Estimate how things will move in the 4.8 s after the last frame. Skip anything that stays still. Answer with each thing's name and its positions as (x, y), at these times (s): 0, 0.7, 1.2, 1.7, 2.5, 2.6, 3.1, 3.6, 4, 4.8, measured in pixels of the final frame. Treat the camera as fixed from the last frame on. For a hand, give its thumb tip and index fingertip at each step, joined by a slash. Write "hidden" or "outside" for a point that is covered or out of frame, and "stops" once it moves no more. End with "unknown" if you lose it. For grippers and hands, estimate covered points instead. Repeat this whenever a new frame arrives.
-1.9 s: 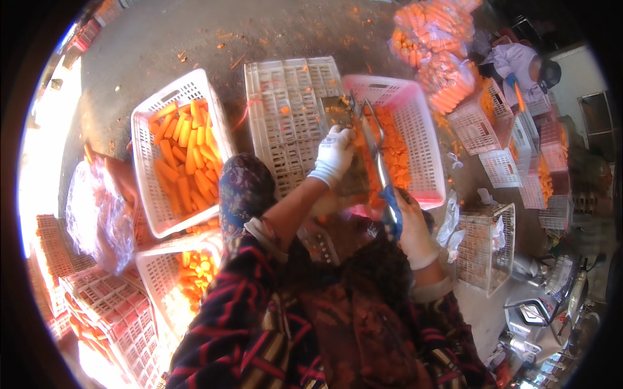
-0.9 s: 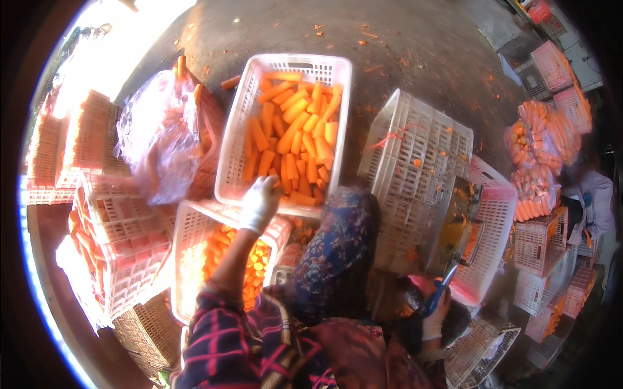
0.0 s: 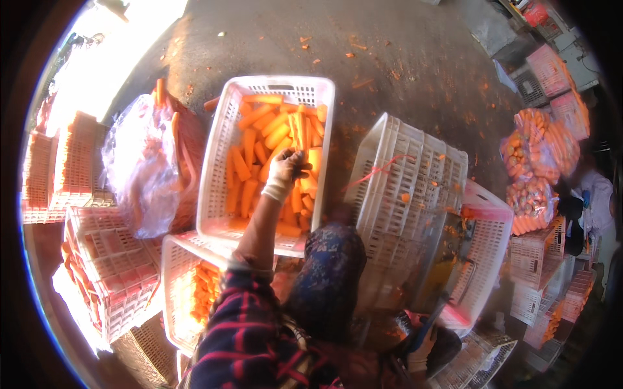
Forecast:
lever cutter blade with blue handle: (444, 300) (440, 292) (459, 321) (442, 314) (439, 327) (436, 334) (431, 332) (431, 331) (435, 311) (447, 307)
split carrot: (298, 131) (300, 262) (412, 379) (416, 360) (394, 364) (390, 366) (360, 374) (362, 365) (334, 334) (147, 206)
left hand: (298, 149)/(299, 152) (283, 246)/(291, 231) (379, 351)/(387, 329) (396, 349)/(407, 332) (396, 358)/(394, 341) (395, 358)/(389, 342) (360, 371)/(357, 360) (360, 369)/(357, 356) (341, 340)/(334, 318) (261, 177)/(255, 162)
right hand: (416, 331)/(427, 318) (433, 316)/(435, 307) (417, 338)/(433, 320) (433, 333)/(432, 330) (416, 336)/(414, 333) (407, 341)/(408, 340) (375, 352)/(374, 355) (376, 348)/(377, 341) (418, 345)/(428, 326) (426, 332)/(438, 327)

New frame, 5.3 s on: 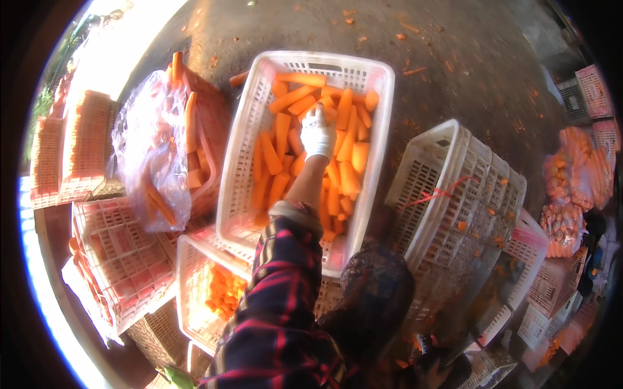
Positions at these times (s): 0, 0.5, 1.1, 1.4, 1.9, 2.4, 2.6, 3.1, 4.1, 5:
lever cutter blade with blue handle: hidden hidden (460, 332) (464, 321) (471, 332) (465, 328) (477, 332) (466, 330) (467, 327) (474, 334)
long slender carrot: (302, 79) (302, 78) (340, 107) (507, 292) (468, 316) (475, 318) (472, 317) (477, 318) (478, 312) (481, 319)
left hand: (330, 119)/(318, 106) (313, 73)/(320, 78) (357, 126)/(361, 126) (464, 273)/(467, 253) (441, 297)/(446, 282) (451, 300)/(458, 285) (449, 298)/(456, 282) (455, 299)/(463, 286) (456, 293)/(467, 282) (462, 297)/(474, 289)
right hand: (435, 360)/(446, 358) (430, 366)/(435, 364) (438, 354)/(445, 348) (449, 339)/(447, 335) (460, 350)/(451, 345) (452, 346)/(447, 340) (460, 354)/(451, 350) (453, 350)/(451, 341) (449, 351)/(445, 343) (450, 358)/(452, 348)

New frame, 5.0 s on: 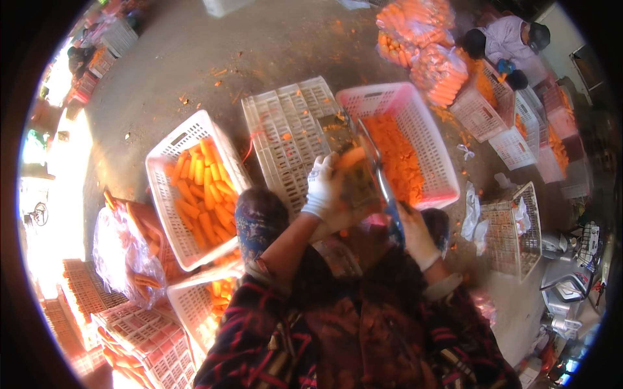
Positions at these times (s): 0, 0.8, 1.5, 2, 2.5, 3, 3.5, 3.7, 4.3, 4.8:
long slender carrot: (349, 159) (350, 155) (357, 153) (359, 152) (359, 151) (361, 151) (362, 152) (360, 148) (357, 148) (356, 152)
left hand: (340, 168)/(337, 155) (348, 164)/(344, 149) (355, 161)/(354, 146) (354, 157)/(355, 144) (358, 157)/(357, 146) (361, 155)/(357, 148) (359, 153)/(357, 146) (358, 150)/(354, 145) (359, 150)/(355, 148) (362, 153)/(358, 150)

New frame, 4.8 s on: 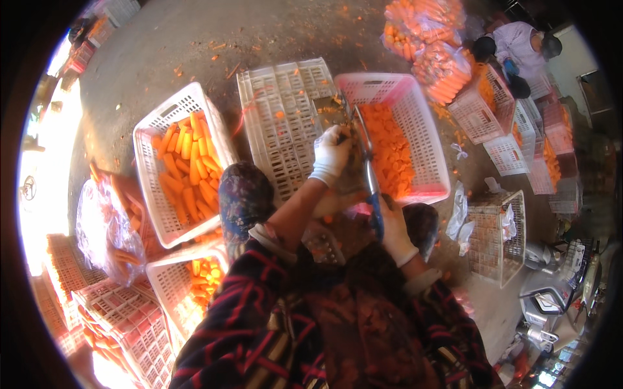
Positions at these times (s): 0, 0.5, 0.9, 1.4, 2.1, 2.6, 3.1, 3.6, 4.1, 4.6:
lever cutter blade with blue handle: (371, 174) (370, 174) (376, 179) (407, 189) (389, 192) (369, 178) (369, 174) (377, 170) stops
thick tapered carrot: hidden hidden hidden (187, 146) (184, 129) (310, 136) (337, 147) (343, 146) stops
left hand: (352, 139)/(348, 135) (355, 136)/(348, 125) (201, 246)/(196, 242) (203, 136)/(196, 140) (184, 131)/(177, 136) (320, 128)/(307, 104) (326, 160)/(322, 154) (329, 154)/(324, 144) stops
right hand: (379, 194)/(371, 199) (375, 197)/(368, 199) (383, 193)/(373, 197) (410, 230)/(406, 227) (382, 226)/(383, 219) (376, 198)/(369, 200) (375, 202)/(372, 192) (382, 190)/(380, 197) (383, 193)/(377, 193) (386, 187)/(377, 197)

